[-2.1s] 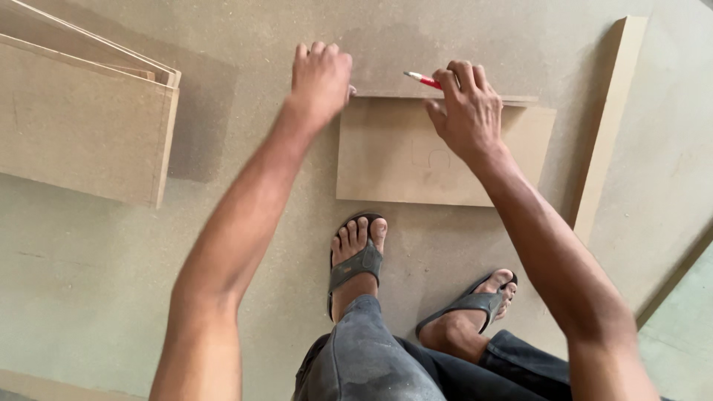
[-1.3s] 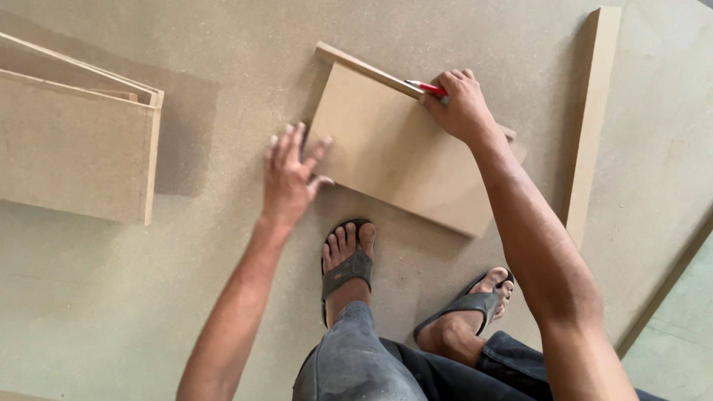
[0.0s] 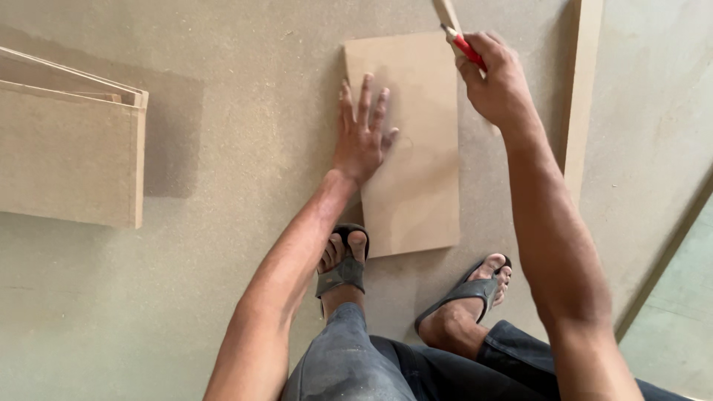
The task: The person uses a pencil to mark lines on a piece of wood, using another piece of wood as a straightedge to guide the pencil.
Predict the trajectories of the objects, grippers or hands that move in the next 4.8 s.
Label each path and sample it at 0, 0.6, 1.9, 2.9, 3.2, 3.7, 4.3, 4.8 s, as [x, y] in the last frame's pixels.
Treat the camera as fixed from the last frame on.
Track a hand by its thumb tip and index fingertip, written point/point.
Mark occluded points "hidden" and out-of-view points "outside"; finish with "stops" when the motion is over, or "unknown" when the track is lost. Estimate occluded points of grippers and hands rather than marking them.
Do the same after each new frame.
flat MDF panel marked 5: [405, 147] [404, 162] stops
thin wooden straightedge strip: [470, 61] [419, 53] stops
red pencil: [469, 50] [432, 55] [481, 39] [478, 42] [480, 38] [406, 69] [380, 62] [397, 62]
left hand: [396, 129]/[384, 90] [347, 49]/[346, 42] [358, 46]/[359, 46] [359, 47]/[358, 47] [362, 45]/[357, 45] [362, 50]/[355, 46] stops
right hand: [459, 59]/[456, 44] [426, 58]/[416, 50] [466, 48]/[472, 43] [464, 49]/[467, 45] [473, 43]/[471, 36] [425, 75]/[410, 57] [399, 74]/[387, 52] [406, 74]/[403, 59]

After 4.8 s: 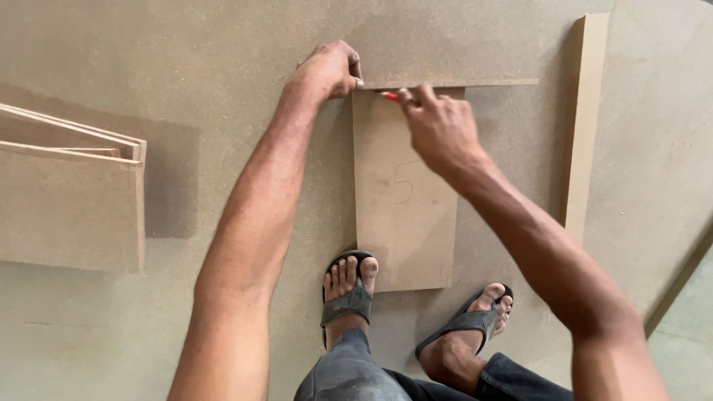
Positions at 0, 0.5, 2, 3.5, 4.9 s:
flat MDF panel marked 5: [407, 190] [407, 190] [407, 190] [407, 190] [385, 152]
thin wooden straightedge strip: [421, 84] [421, 79] [407, 88] [416, 87] [561, 81]
red pencil: [399, 98] [482, 65] [480, 65] [499, 106] [579, 93]
left hand: [363, 87]/[357, 86] [358, 83]/[352, 78] [439, 83]/[440, 78] [443, 84]/[463, 81] [403, 132]/[389, 96]
right hand: [408, 109]/[405, 94] [475, 73]/[480, 61] [474, 81]/[477, 64] [505, 114]/[496, 97] [563, 101]/[569, 103]

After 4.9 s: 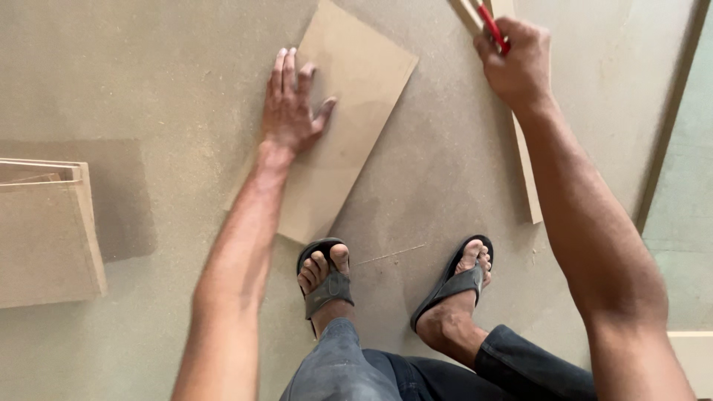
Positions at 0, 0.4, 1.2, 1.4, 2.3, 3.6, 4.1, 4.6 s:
flat MDF panel marked 5: [321, 125] [330, 173] [305, 153] stops
thin wooden straightedge strip: [472, 16] [400, 34] [326, 109] [324, 107] [331, 106] [338, 105] stops
red pencil: [491, 25] [472, 65] [390, 90] [392, 84] [392, 83] [393, 82] stops
left hand: [335, 101]/[311, 65] [365, 157]/[370, 121] [339, 110]/[339, 103] [336, 105]/[337, 102] [340, 104]/[338, 104] [337, 103]/[339, 105] [343, 101]/[341, 101] [349, 94]/[350, 90]
right hand: [479, 35]/[485, 37] [463, 73]/[469, 71] [394, 94]/[391, 86] [393, 92]/[390, 83] [396, 92]/[393, 86] [401, 91]/[394, 86] stops

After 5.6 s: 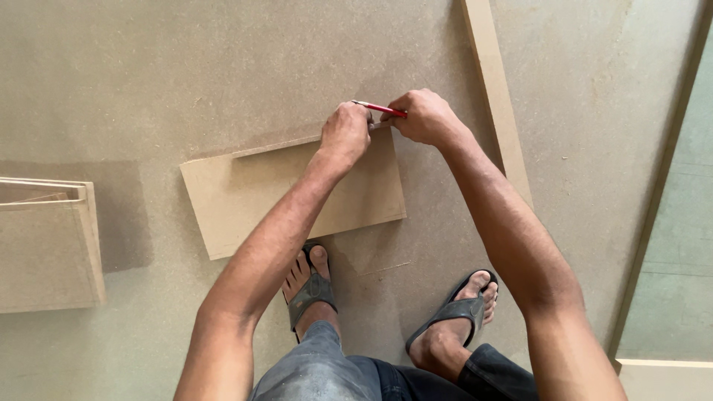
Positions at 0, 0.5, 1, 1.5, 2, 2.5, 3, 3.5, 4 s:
flat MDF panel marked 5: [296, 192] [296, 192] [296, 192] [296, 192] [296, 192] [296, 192] [300, 194] [370, 195] [380, 197]
thin wooden straightedge strip: [334, 135] [335, 135] [336, 138] [336, 139] [337, 137] [341, 137] [361, 121] [294, 128] [302, 166]
red pencil: [385, 109] [387, 110] [397, 102] [397, 142] [420, 140] [437, 141] [412, 116] [366, 146] [356, 173]
left hand: [363, 125]/[369, 122] [363, 125]/[372, 122] [360, 132]/[382, 121] [359, 131]/[385, 122] [360, 131]/[386, 122] [365, 129]/[391, 121] [250, 177]/[217, 159] [298, 210]/[262, 189] [281, 173]/[285, 169]
right hand: [396, 121]/[386, 116] [399, 121]/[389, 117] [406, 113]/[399, 100] [415, 150]/[397, 139] [429, 154]/[415, 137] [446, 152]/[439, 131] [409, 110]/[414, 104] [360, 140]/[359, 138] [349, 162]/[343, 156]

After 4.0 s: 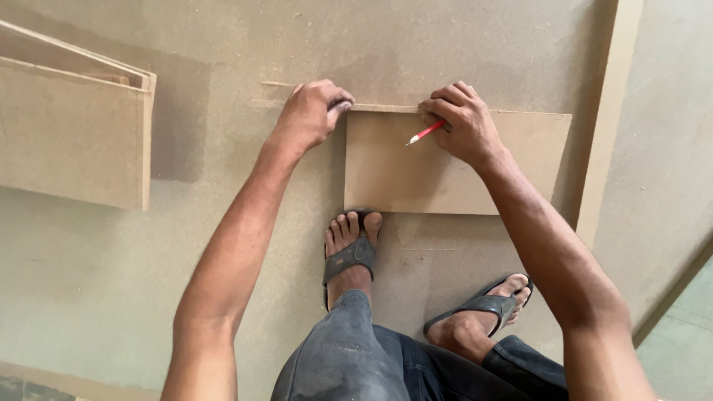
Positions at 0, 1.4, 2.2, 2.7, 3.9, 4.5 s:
red pencil: [430, 130] [426, 106] [424, 103] [423, 103] [420, 105] [372, 131]
right hand: [424, 117]/[423, 108] [417, 113]/[415, 103] [412, 114]/[414, 105] [410, 114]/[414, 105] [416, 115]/[410, 101] [401, 147]/[376, 124]

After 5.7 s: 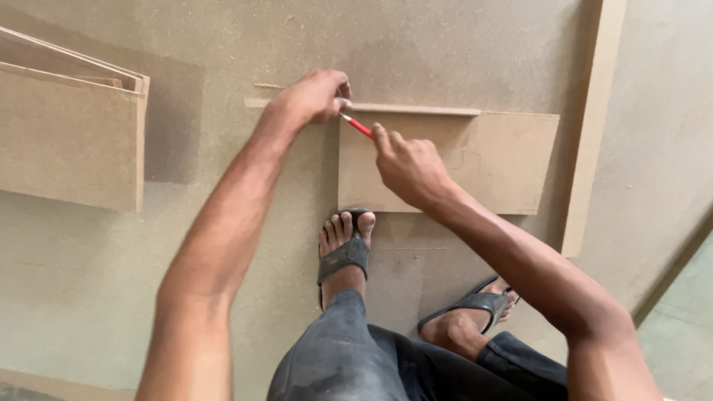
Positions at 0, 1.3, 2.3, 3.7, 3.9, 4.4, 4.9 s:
thin wooden straightedge strip: [363, 107] [434, 41] [381, 55] [405, 44] stops
red pencil: [364, 130] [512, 103] [457, 32] [459, 24] stops
left hand: [339, 101]/[340, 105] [395, 54]/[389, 47] [372, 64]/[366, 53] [344, 54]/[342, 52] [344, 56]/[342, 53] stops
right hand: [392, 146]/[384, 126] [521, 102]/[516, 95] [449, 40]/[446, 30] [454, 37]/[455, 30] [453, 36]/[453, 28] stops

